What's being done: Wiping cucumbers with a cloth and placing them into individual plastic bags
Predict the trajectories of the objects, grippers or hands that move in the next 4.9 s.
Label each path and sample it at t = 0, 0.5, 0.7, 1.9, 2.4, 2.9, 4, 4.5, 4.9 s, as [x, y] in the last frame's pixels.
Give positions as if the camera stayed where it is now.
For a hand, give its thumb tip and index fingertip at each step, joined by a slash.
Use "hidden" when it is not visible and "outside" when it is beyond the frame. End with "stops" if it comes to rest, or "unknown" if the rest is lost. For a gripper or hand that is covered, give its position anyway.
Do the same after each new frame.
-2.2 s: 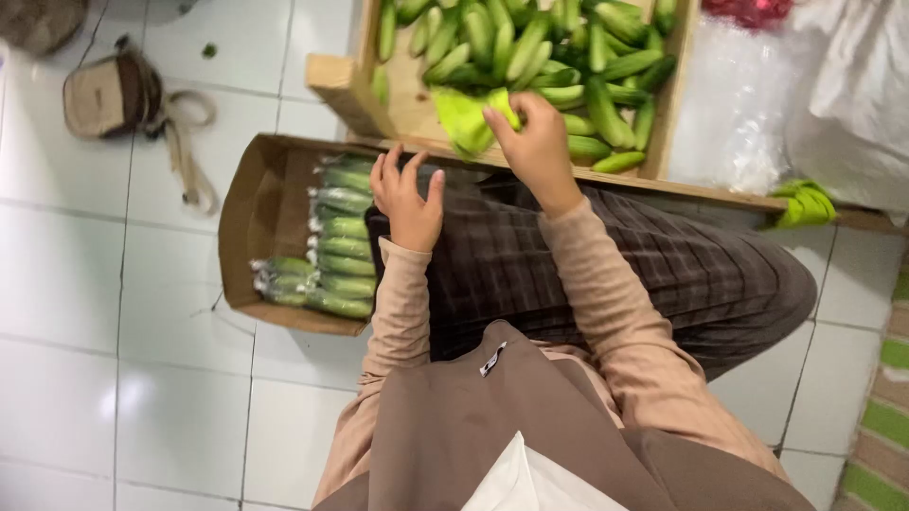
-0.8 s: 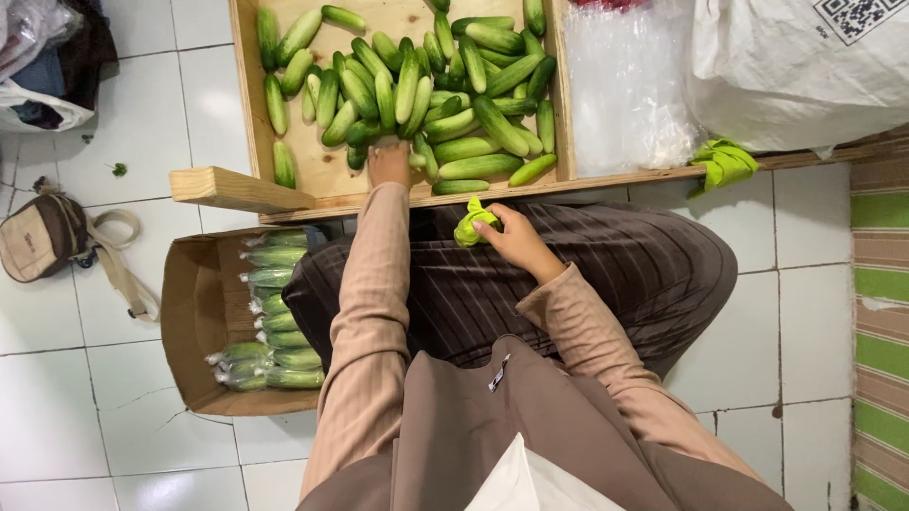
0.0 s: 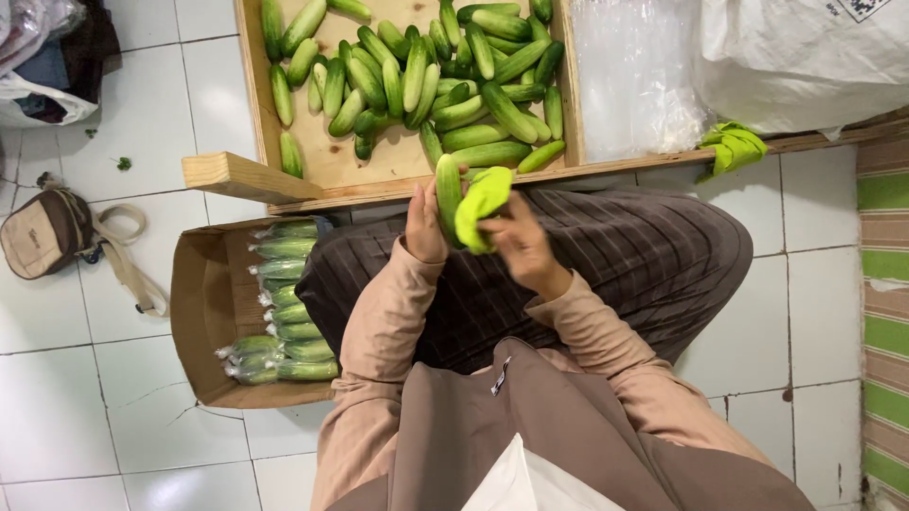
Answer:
lime green cloth: [483, 206] [472, 195] [468, 182] [475, 195] [440, 200] [459, 187] [442, 220] [453, 225] [446, 193]
green cucumber: [449, 196] [461, 188] [463, 196] [436, 211] [439, 193] [441, 189] [420, 189] [410, 177] [408, 182]
left hand: [415, 185]/[457, 165] [416, 210]/[463, 163] [417, 212]/[460, 165] [412, 197]/[434, 186] [440, 197]/[441, 175] [434, 201]/[440, 166] [402, 176]/[421, 161] [381, 168]/[393, 147] [371, 175]/[396, 165]
right hand: [499, 235]/[478, 226] [457, 219]/[477, 189] [459, 205]/[482, 159] [491, 179]/[503, 156] [443, 200]/[451, 165] [467, 182]/[451, 205] [437, 205]/[426, 204] [456, 204]/[450, 220] [455, 207]/[454, 173]

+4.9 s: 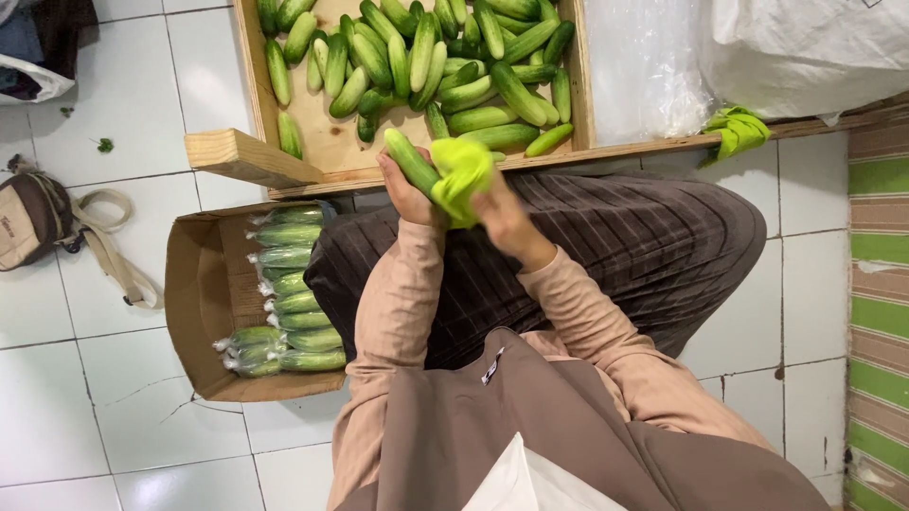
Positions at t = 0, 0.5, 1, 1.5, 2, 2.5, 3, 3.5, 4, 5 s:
lime green cloth: [462, 177] [464, 186] [485, 191] [517, 177] [495, 196] [460, 189] [483, 194] [460, 215] [455, 235] [240, 170]
green cucumber: [418, 166] [450, 171] [467, 184] [485, 198] [472, 186] [459, 173] [465, 192] [439, 190] [413, 195] [253, 249]
left hand: [379, 159]/[405, 149] [438, 168]/[456, 173] [482, 185]/[489, 162] [460, 180]/[485, 167] [492, 186]/[489, 184] [433, 174]/[431, 147] [475, 204]/[448, 139] [436, 172]/[431, 136] [389, 172]/[408, 180] [254, 219]/[257, 236]
right hand: [471, 192]/[469, 157] [466, 190]/[454, 173] [489, 167]/[487, 156] [535, 141]/[513, 143] [502, 161]/[488, 171] [455, 191]/[457, 160] [484, 170]/[470, 180] [452, 190]/[443, 200] [450, 202]/[449, 219] [231, 114]/[241, 77]

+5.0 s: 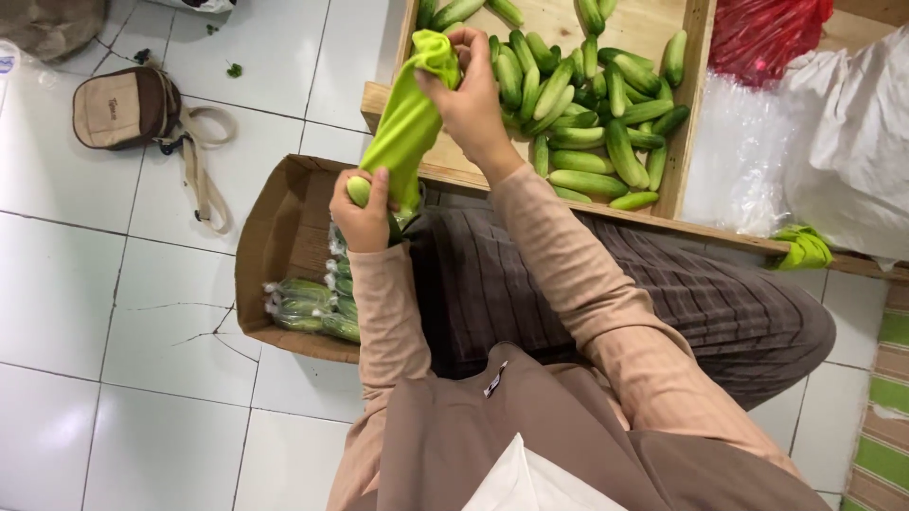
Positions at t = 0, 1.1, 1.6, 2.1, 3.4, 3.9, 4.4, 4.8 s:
green cucumber: [368, 197] [580, 225] [678, 260] [683, 252] [757, 264] [684, 251] [706, 223] [720, 244]
clear plastic bag: hidden hidden hidden hidden [688, 246] [625, 234] [625, 198] [620, 197]
left hand: [382, 170]/[374, 188] [597, 204]/[591, 209] [658, 208]/[659, 206] [682, 209]/[683, 198] [644, 263]/[632, 259] [619, 249]/[633, 211] [611, 201]/[589, 196] [617, 201]/[601, 194]
right hand: [415, 72]/[440, 44] [565, 244]/[569, 215] [668, 270]/[673, 254] [676, 259]/[681, 245] [719, 248]/[741, 251] [644, 250]/[671, 235] [667, 219]/[694, 210] [703, 260]/[746, 233]

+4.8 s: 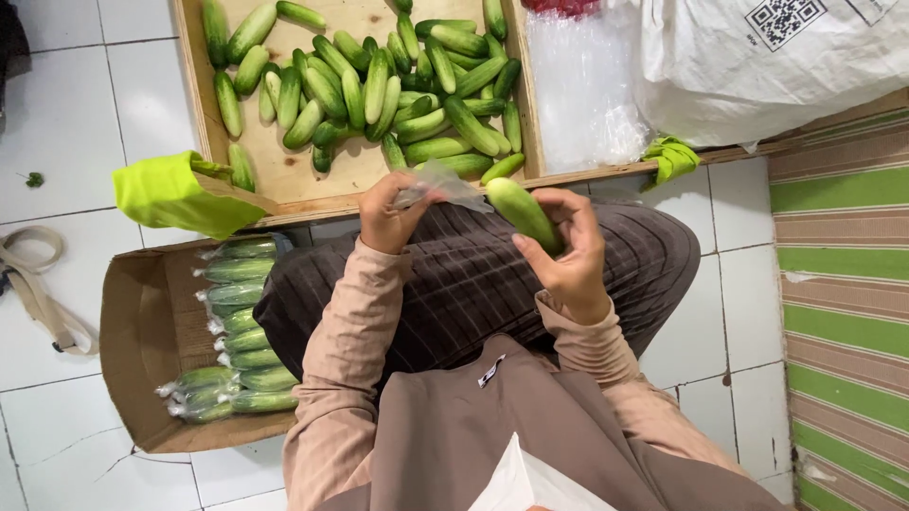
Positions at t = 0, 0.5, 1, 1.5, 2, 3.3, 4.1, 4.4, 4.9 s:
green cucumber: [523, 216] [525, 213] [511, 214] [473, 201] [452, 210] [454, 280] [450, 238] [456, 240] [441, 230]
clear plastic bag: [443, 187] [445, 197] [455, 205] [462, 209] [452, 213] [457, 268] [432, 212] [434, 210] [417, 209]
left hand: [442, 192]/[424, 192] [453, 201]/[439, 199] [450, 207]/[450, 196] [479, 223]/[472, 189] [473, 213]/[472, 191] [478, 228]/[464, 251] [401, 154]/[417, 185] [399, 157]/[419, 185] [370, 171]/[398, 184]
right hand: [514, 236]/[540, 198] [518, 229]/[535, 201] [517, 230]/[516, 200] [471, 205]/[490, 177] [464, 203]/[455, 188] [470, 197]/[468, 200] [450, 269]/[442, 250] [453, 275]/[440, 250] [450, 265]/[450, 236]

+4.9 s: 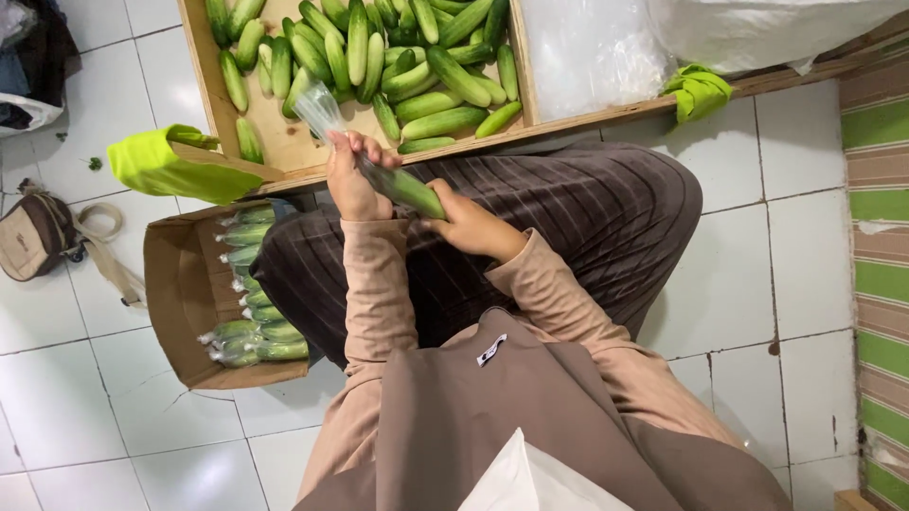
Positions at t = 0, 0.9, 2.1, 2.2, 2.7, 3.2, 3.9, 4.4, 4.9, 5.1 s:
green cucumber: [408, 190] [462, 275] [415, 198] [410, 191] [482, 224] [506, 186] [457, 149] hidden hidden hidden
clear plastic bag: [381, 170] [466, 253] [443, 202] [436, 199] [481, 221] [503, 186] [450, 145] [461, 160] [462, 166] [458, 167]
left hand: [326, 135]/[357, 146] [478, 197]/[486, 219] [438, 213]/[435, 208] [430, 206]/[426, 203] [484, 182]/[477, 189] [459, 136]/[459, 137] [443, 147]/[444, 147] [477, 169]/[464, 157] [468, 172]/[463, 163] [465, 170]/[460, 164]
right hand: [422, 225]/[422, 197] [484, 160]/[484, 172] [466, 189]/[459, 196] [470, 189]/[455, 195] [454, 162]/[453, 180] [471, 168]/[470, 165] [451, 157]/[448, 152] [471, 155]/[478, 153] [466, 159]/[457, 154] [463, 159]/[458, 160]

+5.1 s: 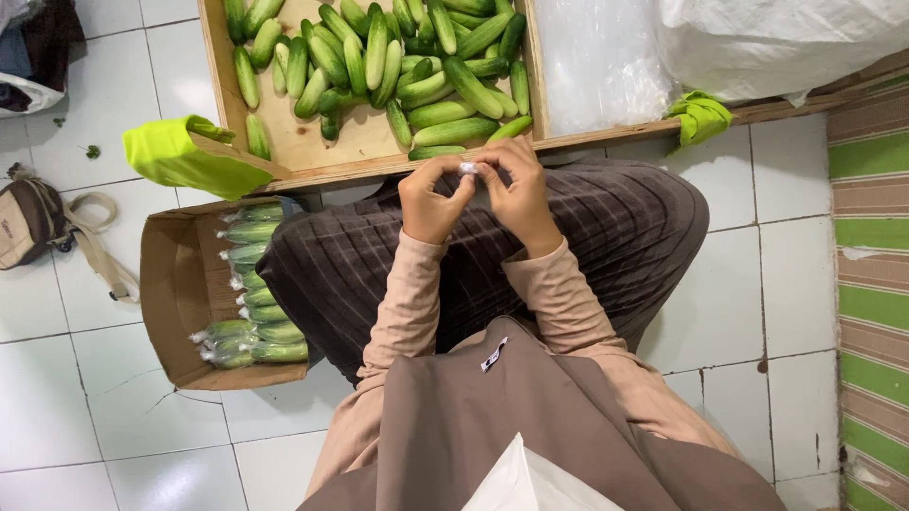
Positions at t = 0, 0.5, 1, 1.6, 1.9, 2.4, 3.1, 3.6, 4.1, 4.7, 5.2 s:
lime green cloth: [187, 156] [187, 156] [187, 156] [187, 156] [187, 156] [187, 156] [187, 156] [187, 156] [187, 156] [187, 156] [210, 162]
green cucumber: hidden [453, 206] [456, 231] [425, 229] [352, 217] [244, 302] [232, 308] [249, 309] [239, 313] [248, 308] [248, 308]
clear plastic bag: [467, 169] [453, 199] [458, 224] [423, 219] [347, 214] [241, 301] [230, 308] [246, 309] [236, 312] [244, 308] [244, 308]
left hand: [473, 172]/[469, 166] [457, 165]/[456, 159] [472, 184]/[471, 167] [409, 167]/[409, 152] [312, 190]/[308, 186] [266, 298]/[259, 293] [320, 298]/[299, 302] [314, 304]/[303, 306] [305, 309]/[295, 313] [329, 298]/[297, 305] [310, 287]/[284, 286]
right hand: [474, 160]/[469, 161] [472, 162]/[463, 160] [473, 168]/[472, 176] [438, 152]/[425, 153] [359, 211]/[350, 210] [263, 302]/[257, 281] [256, 308]/[249, 293] [271, 307]/[273, 296] [258, 309]/[261, 299] [213, 257]/[212, 258] [205, 156]/[233, 120]

